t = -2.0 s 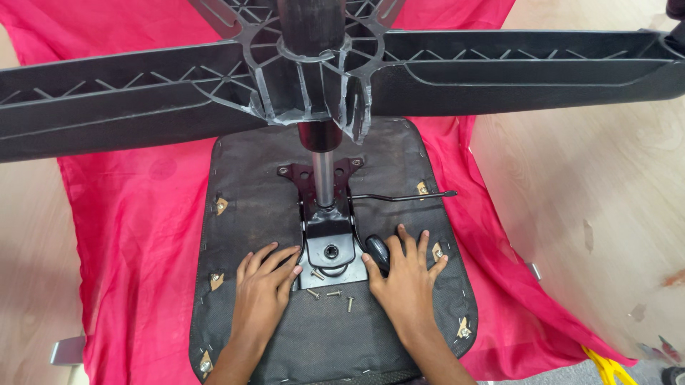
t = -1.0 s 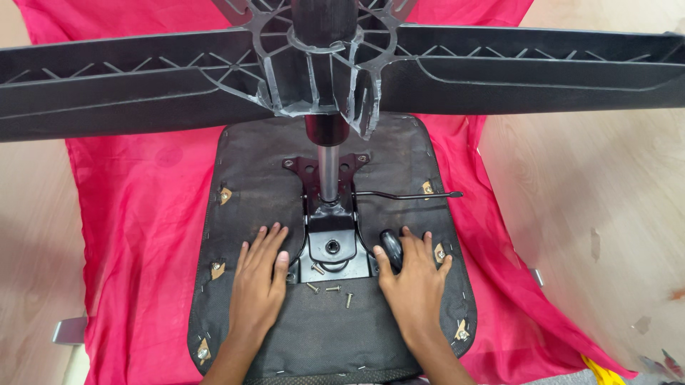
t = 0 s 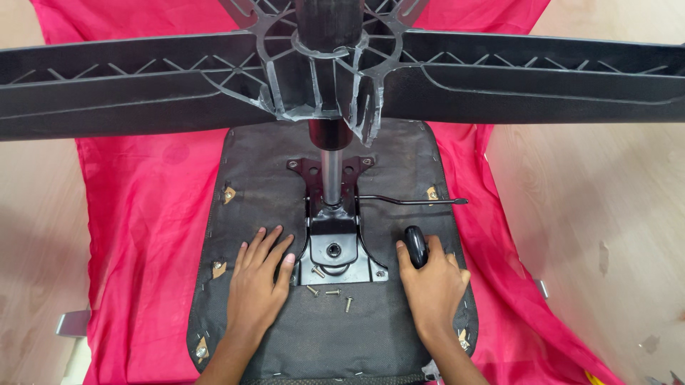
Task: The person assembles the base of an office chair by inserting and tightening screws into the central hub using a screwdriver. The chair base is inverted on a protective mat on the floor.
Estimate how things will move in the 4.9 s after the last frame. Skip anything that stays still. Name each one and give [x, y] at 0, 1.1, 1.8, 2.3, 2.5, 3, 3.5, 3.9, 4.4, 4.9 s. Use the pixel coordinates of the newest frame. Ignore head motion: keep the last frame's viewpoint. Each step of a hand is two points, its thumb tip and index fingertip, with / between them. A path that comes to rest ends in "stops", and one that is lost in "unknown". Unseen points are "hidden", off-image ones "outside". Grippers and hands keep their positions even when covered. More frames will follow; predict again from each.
black-handled screwdriver: [415, 246] [287, 204] [233, 161] [217, 165] [206, 163] [213, 167] [207, 161] [211, 159] [209, 156] [198, 153]
left hand: [290, 257]/[287, 236] [240, 228]/[224, 209] [240, 229]/[223, 202] [240, 229]/[225, 202] [239, 228]/[229, 205] [241, 228]/[228, 203] [246, 225]/[228, 203] stops
right hand: [400, 244]/[421, 247] [262, 205]/[295, 197] [218, 163]/[238, 146] [202, 161]/[231, 151] [184, 156]/[208, 142] [193, 144]/[207, 131] [184, 152]/[202, 136] [189, 146]/[203, 139] [186, 145]/[198, 133] [183, 154]/[194, 141]

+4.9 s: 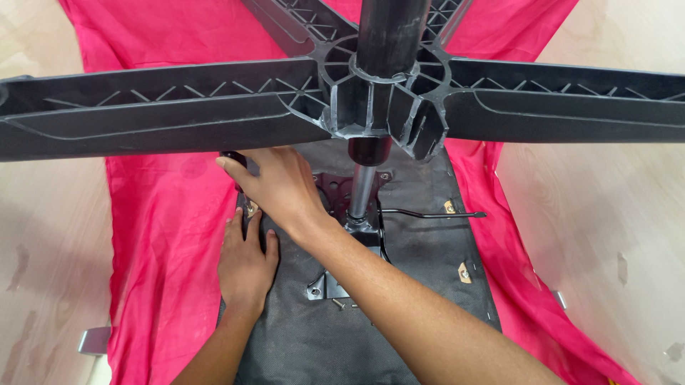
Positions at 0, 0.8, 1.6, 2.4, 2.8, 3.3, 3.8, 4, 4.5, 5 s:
black-handled screwdriver: [238, 164] [245, 164] [247, 171] [246, 166] [239, 167] [243, 167] [254, 171] [261, 172] [256, 173] [255, 169]
left hand: [270, 231]/[252, 210] [271, 234]/[253, 213] [271, 233]/[253, 213] [272, 233]/[255, 214] [273, 233]/[256, 214] [273, 233]/[256, 213] [273, 233]/[255, 213] [280, 233]/[256, 211] [295, 237]/[268, 214] [295, 237]/[268, 214]
right hand: [225, 164]/[232, 152] [223, 163]/[236, 149] [234, 155]/[238, 149] [226, 160]/[236, 157] [219, 167]/[234, 156] [218, 166]/[234, 160] [245, 173]/[248, 149] [257, 167]/[259, 148] [249, 166]/[249, 147] [247, 175]/[254, 153]

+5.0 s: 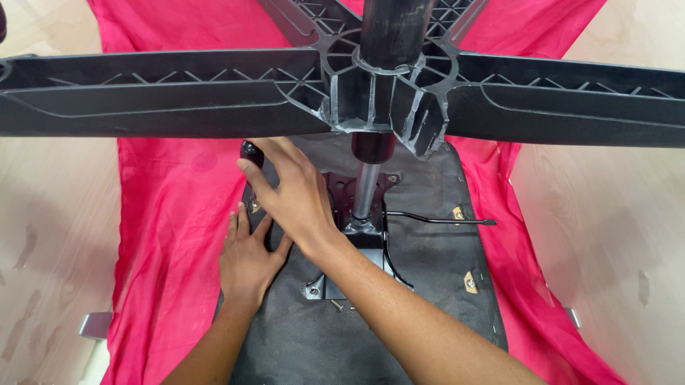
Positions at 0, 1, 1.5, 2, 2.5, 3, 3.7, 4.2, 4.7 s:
right hand: [243, 165]/[253, 143] [243, 162]/[244, 140] [250, 153]/[250, 134] [247, 156]/[252, 130] [243, 162]/[253, 142] [240, 160]/[246, 135] [246, 159]/[254, 138] [248, 157]/[256, 130] [250, 148]/[256, 130]

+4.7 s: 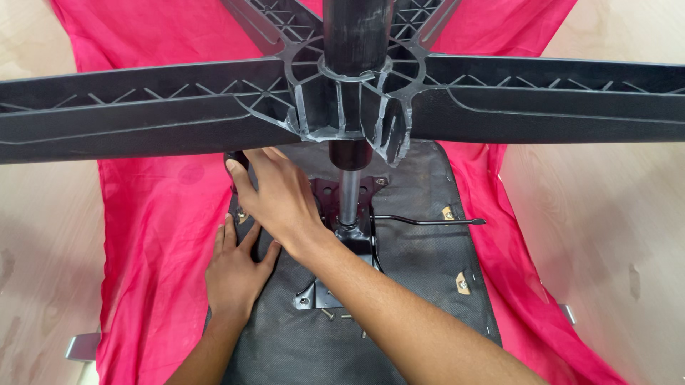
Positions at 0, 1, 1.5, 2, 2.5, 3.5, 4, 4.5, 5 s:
right hand: [227, 162]/[234, 143] [228, 168]/[240, 147] [221, 172]/[230, 148] [224, 166]/[231, 149] [220, 165]/[225, 146] [214, 170]/[230, 152] [221, 165]/[230, 149] [222, 166]/[228, 152] [217, 172]/[230, 145]

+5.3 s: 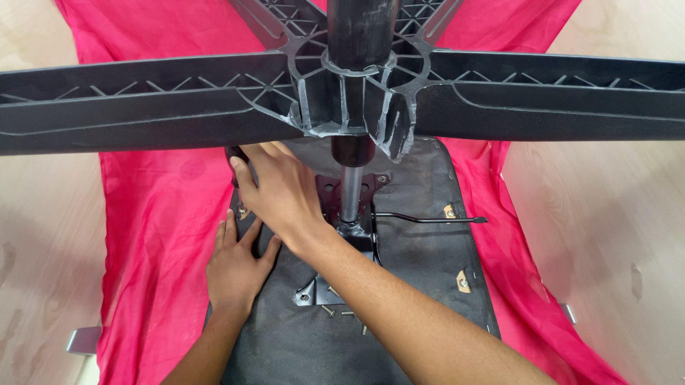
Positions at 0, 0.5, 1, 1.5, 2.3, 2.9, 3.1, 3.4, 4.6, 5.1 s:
right hand: [228, 162]/[236, 137] [220, 166]/[238, 144] [223, 168]/[241, 148] [222, 161]/[229, 150] [223, 165]/[236, 148] [222, 162]/[236, 140] [228, 161]/[241, 144] [230, 159]/[236, 144] [227, 162]/[240, 148] [227, 156]/[242, 163]

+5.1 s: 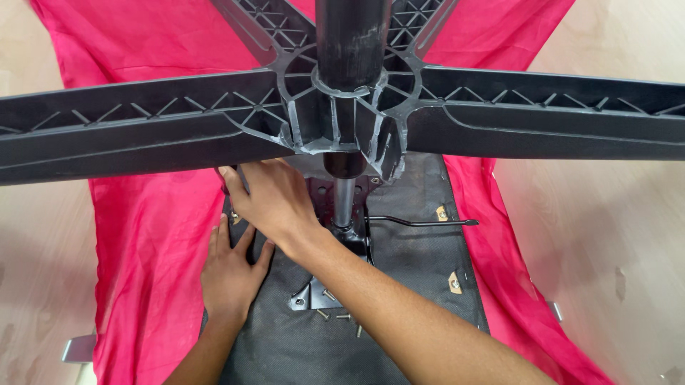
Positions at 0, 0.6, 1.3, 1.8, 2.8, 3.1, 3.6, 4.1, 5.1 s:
right hand: [220, 170]/[235, 175] [211, 176]/[226, 166] [219, 173]/[231, 164] [217, 174]/[228, 161] [213, 168]/[223, 164] [208, 171]/[222, 160] [210, 166]/[221, 167] [205, 175]/[222, 167] [218, 163]/[230, 161]

